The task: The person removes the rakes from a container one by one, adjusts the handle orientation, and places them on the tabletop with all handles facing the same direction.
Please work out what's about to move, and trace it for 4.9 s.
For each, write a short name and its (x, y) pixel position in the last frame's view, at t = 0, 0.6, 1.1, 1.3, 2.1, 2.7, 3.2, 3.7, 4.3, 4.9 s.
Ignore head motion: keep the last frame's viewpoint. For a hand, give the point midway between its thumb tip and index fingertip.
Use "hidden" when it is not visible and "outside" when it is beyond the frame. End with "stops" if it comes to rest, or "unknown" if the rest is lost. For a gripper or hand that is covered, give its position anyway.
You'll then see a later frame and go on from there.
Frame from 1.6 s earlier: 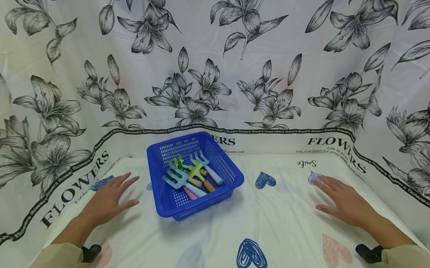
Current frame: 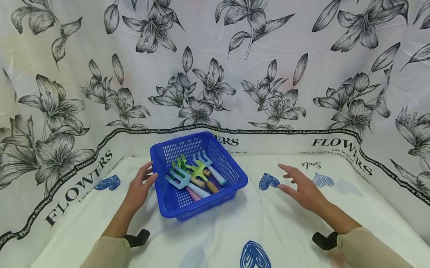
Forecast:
light blue toy rake: (189, 185) (189, 185) (189, 185) (189, 185) (189, 185) (189, 185) (189, 184) (190, 184) (189, 178) (190, 174)
right hand: (275, 176) (257, 171) (239, 167) (232, 166) (205, 164) (195, 168) (187, 182) (187, 184) (191, 174) (196, 173)

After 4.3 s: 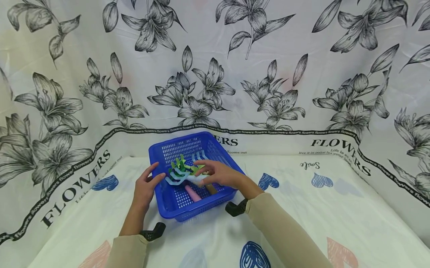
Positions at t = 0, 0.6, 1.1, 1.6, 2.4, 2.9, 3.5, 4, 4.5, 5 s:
light blue toy rake: (189, 178) (190, 174) (191, 163) (205, 150) (233, 146) (248, 158) (252, 167) (251, 171) stops
right hand: (191, 174) (196, 173) (200, 165) (212, 156) (240, 152) (250, 160) (251, 173) (250, 183) (250, 187) (249, 188)

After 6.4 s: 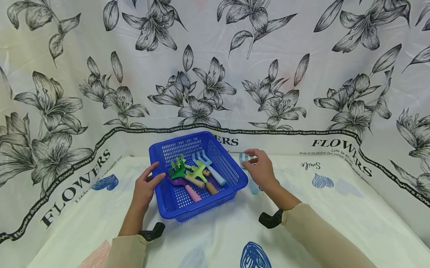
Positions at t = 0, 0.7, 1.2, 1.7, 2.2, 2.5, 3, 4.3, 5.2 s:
right hand: (239, 158) (216, 158) (201, 160) (190, 173) (187, 180) (185, 184) (184, 185) (195, 169) (199, 161)

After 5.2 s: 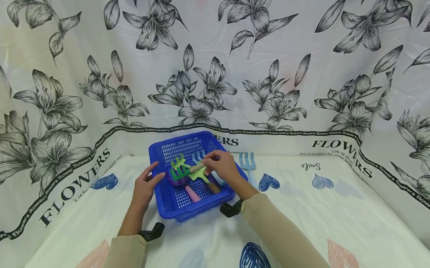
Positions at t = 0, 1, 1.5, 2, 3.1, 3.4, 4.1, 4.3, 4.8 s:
dark green rake with pale wooden handle: (190, 170) (210, 165) (228, 157) (253, 159) (268, 171) stops
right hand: (199, 161) (219, 160) (240, 158) (258, 160) (268, 180) (267, 184) (265, 181) (266, 176) (258, 163)

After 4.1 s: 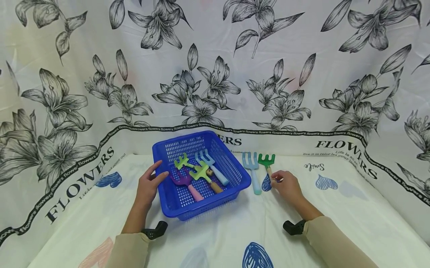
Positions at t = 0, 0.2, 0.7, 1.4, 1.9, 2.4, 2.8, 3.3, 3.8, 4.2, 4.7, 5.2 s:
right hand: (268, 181) (270, 176) (262, 163) (244, 156) (232, 155) (217, 156) (212, 163) (205, 170) (201, 182) (201, 189) (201, 186) (201, 181)

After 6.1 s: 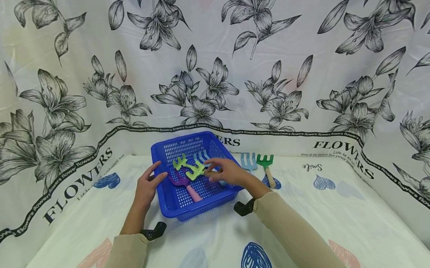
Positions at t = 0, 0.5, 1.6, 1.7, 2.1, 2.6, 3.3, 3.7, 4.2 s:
lime green rake with brown wooden handle: (205, 173) (205, 172) (209, 168) (212, 165) (229, 159) (262, 159) (289, 178) (288, 175) (288, 174)
right hand: (201, 172) (202, 170) (214, 161) (219, 159) (241, 157) (270, 166) (290, 187) stops

